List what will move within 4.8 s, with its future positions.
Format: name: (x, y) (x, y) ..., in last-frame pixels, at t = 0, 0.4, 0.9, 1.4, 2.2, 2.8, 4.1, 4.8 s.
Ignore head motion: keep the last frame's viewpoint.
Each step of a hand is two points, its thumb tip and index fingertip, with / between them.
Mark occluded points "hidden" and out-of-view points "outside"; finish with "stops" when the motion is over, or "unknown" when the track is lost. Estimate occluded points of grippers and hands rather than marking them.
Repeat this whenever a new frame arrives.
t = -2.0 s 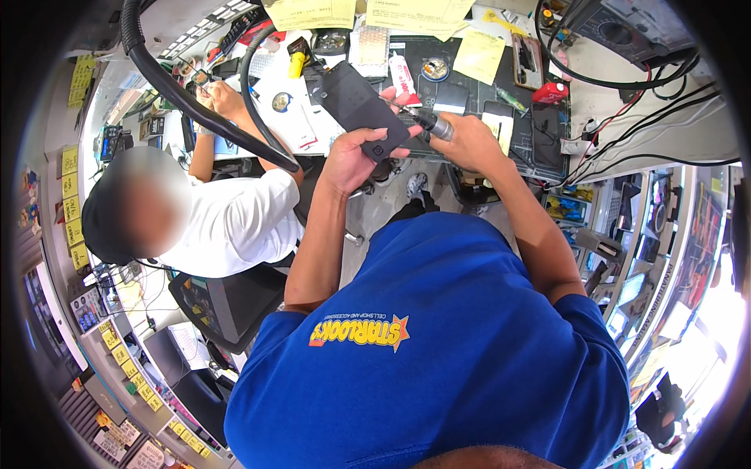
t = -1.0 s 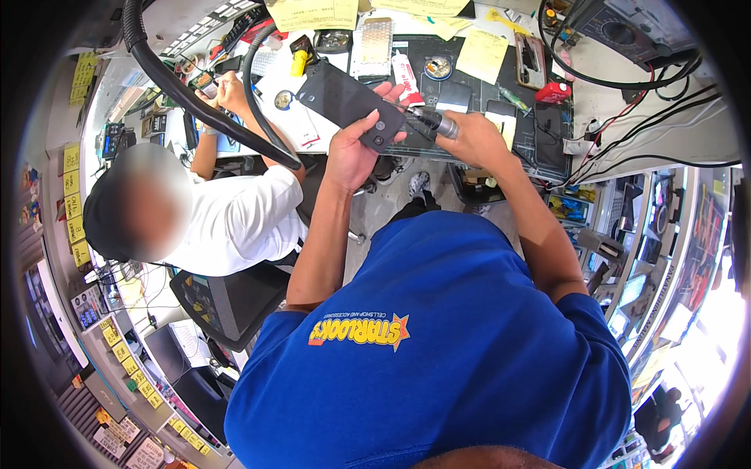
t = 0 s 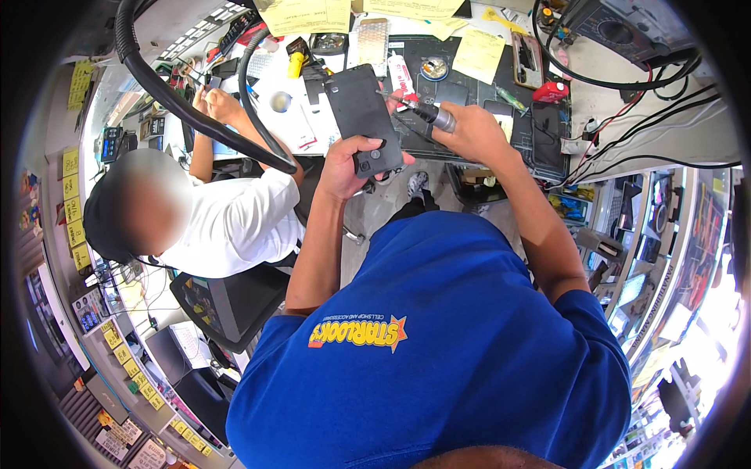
light blue phone back cover with black inner side: (364, 120) (363, 121) (371, 112) (354, 109) (362, 113) (372, 135) (367, 138) (364, 140)
left hand: (373, 144)/(383, 97) (384, 138)/(394, 98) (358, 101)/(386, 84) (344, 97)/(359, 75) (345, 90)/(344, 55) (363, 125)/(369, 71) (360, 129)/(370, 75) (361, 129)/(379, 81)
right hand: (437, 132)/(439, 112) (428, 128)/(435, 120) (409, 138)/(417, 134) (433, 130)/(441, 115) (430, 133)/(441, 119) (438, 129)/(444, 112) (435, 125)/(442, 108) (437, 127)/(441, 105)

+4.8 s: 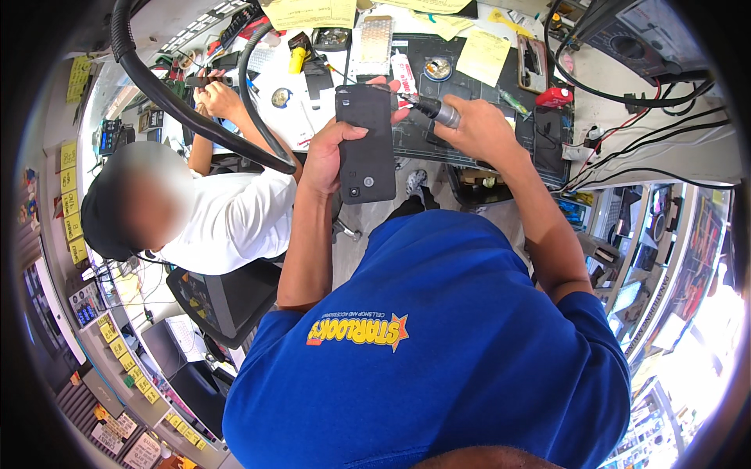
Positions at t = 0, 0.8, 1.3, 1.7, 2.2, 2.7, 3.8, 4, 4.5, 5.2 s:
light blue phone back cover with black inner side: (365, 142) (357, 144) (355, 146) (361, 148) (360, 146) (365, 141) (362, 126) (363, 126) (350, 111) (353, 102)
left hand: (363, 131)/(382, 82) (349, 131)/(381, 91) (349, 135)/(378, 88) (360, 139)/(384, 91) (355, 134)/(382, 89) (361, 129)/(384, 82) (352, 112)/(372, 76) (351, 112)/(371, 75) (326, 95)/(339, 64) (343, 89)/(334, 63)
right hand: (439, 129)/(444, 107) (442, 133)/(445, 109) (441, 134)/(443, 112) (437, 132)/(440, 107) (436, 134)/(437, 109) (436, 130)/(438, 105) (439, 135)/(441, 111) (437, 136)/(440, 112) (438, 136)/(444, 121) (416, 127)/(419, 129)

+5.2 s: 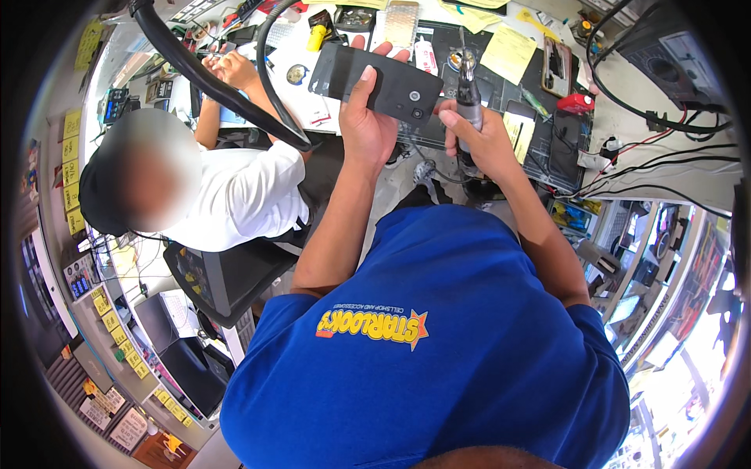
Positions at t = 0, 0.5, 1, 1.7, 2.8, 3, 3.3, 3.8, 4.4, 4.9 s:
light blue phone back cover with black inner side: (377, 83) (362, 88) (348, 85) (350, 89) (342, 85) (342, 86) (344, 87) (343, 88) (347, 89) (341, 83)
silver and black rotary tool: (469, 116) (474, 116) (463, 116) (459, 116) stops
left hand: (369, 68)/(360, 42) (388, 83)/(389, 56) (374, 77)/(369, 50) (375, 84)/(373, 53) (364, 74)/(360, 46) (366, 75)/(361, 47) (369, 77)/(365, 49) (367, 78)/(361, 48) (370, 79)/(364, 49) (354, 72)/(360, 43)
right hand: (440, 115)/(441, 118) (444, 118)/(453, 119) (446, 123)/(458, 115) (444, 122)/(456, 117) (446, 131)/(456, 119) (446, 132)/(455, 119) (444, 130)/(453, 118) (442, 129)/(450, 115) (442, 129)/(449, 115) (442, 128)/(453, 123)

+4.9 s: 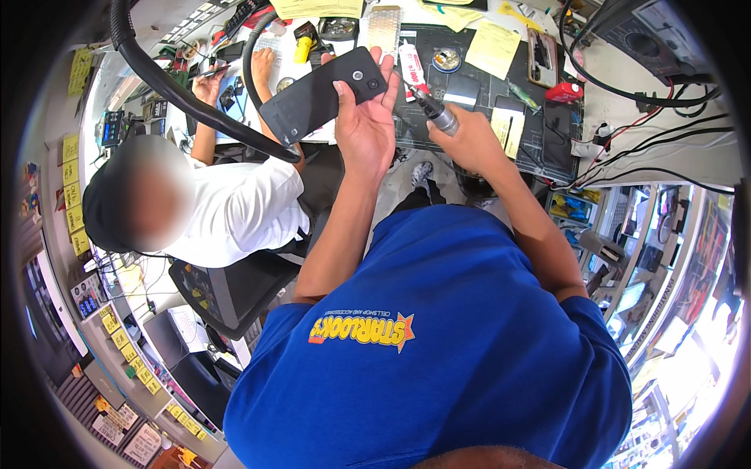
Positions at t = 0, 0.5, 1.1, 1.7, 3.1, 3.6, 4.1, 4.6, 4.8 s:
light blue phone back cover with black inner side: (324, 95) (326, 91) (402, 128) (405, 116) (326, 48) (333, 49) (325, 53) stops
silver and black rotary tool: (445, 120) (439, 125) (462, 124) (454, 103) (476, 132) (474, 128) (477, 128) (508, 108) (506, 108)
left hand: (334, 83)/(339, 53) (336, 75)/(361, 47) (408, 123)/(403, 116) (388, 111)/(398, 103) (319, 49)/(304, 52) (337, 54)/(318, 56) (363, 80)/(355, 73) (408, 146)/(406, 133) (411, 146)/(410, 133)
right hand: (429, 130)/(440, 123) (428, 136)/(437, 129) (446, 99)/(442, 119) (432, 113)/(432, 111) (455, 123)/(458, 124) (455, 121)/(457, 125) (462, 114)/(465, 123) (493, 98)/(499, 104) (490, 102)/(504, 103)

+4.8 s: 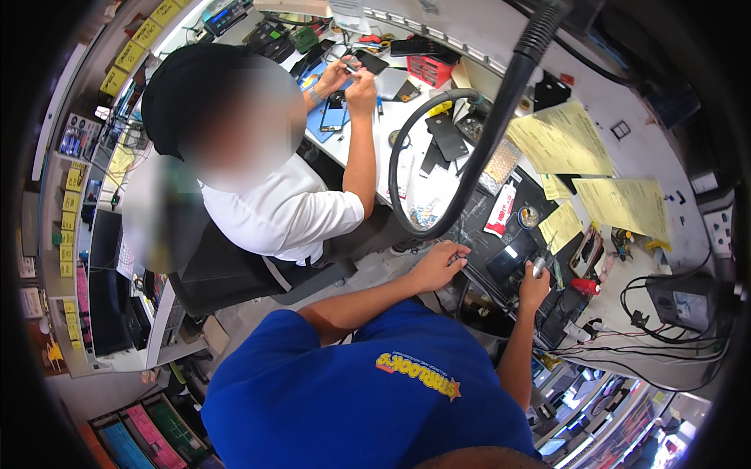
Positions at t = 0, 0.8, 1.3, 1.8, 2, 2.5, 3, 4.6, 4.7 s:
silver and black rotary tool: (536, 271) (528, 266) (523, 271) hidden hidden hidden hidden (527, 295) (526, 296)
black phone back cover with camera holes: hidden hidden hidden outside outside outside outside (490, 242) (488, 240)
left hand: (463, 263)/(467, 252) (473, 254)/(478, 244) (521, 270)/(520, 271) (527, 345)/(521, 343) (528, 402)/(524, 397) outside/(540, 466) outside (496, 236)/(508, 215) (496, 234)/(507, 213)
right hand: (529, 261)/(537, 267) (521, 257)/(533, 260) (562, 390)/(556, 386) outside outside outside outside (511, 294)/(513, 283) (509, 294)/(512, 283)

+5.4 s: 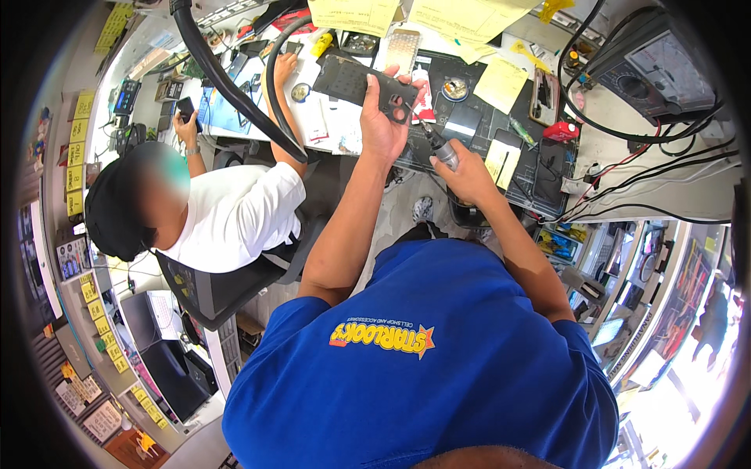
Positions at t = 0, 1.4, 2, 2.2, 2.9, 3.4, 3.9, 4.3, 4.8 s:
silver and black rotary tool: (446, 155) (444, 150) (447, 148) (448, 144) (448, 140) (446, 133) (465, 121) (499, 124) (512, 127)
black phone back cover with camera holes: (365, 88) (364, 97) (361, 93) (368, 93) (370, 97) (370, 95) (419, 85) (469, 83) (486, 77)
black smartphone: (185, 110) (185, 110) (185, 110) (185, 110) (185, 110) (185, 110) (185, 110) (396, 135) (389, 142)
left hand: (365, 77)/(397, 69) (358, 87)/(401, 87) (381, 93)/(403, 89) (389, 98)/(410, 93) (391, 105)/(411, 102) (393, 103)/(412, 98) (414, 100)/(409, 100) (399, 151)/(379, 122) (392, 141)/(382, 129)
right hand: (434, 162)/(445, 156) (434, 159)/(445, 152) (437, 158)/(447, 147) (440, 154)/(448, 142) (441, 150)/(447, 134) (437, 142)/(443, 136) (446, 110)/(448, 103) (485, 104)/(483, 106) (502, 98)/(497, 101)

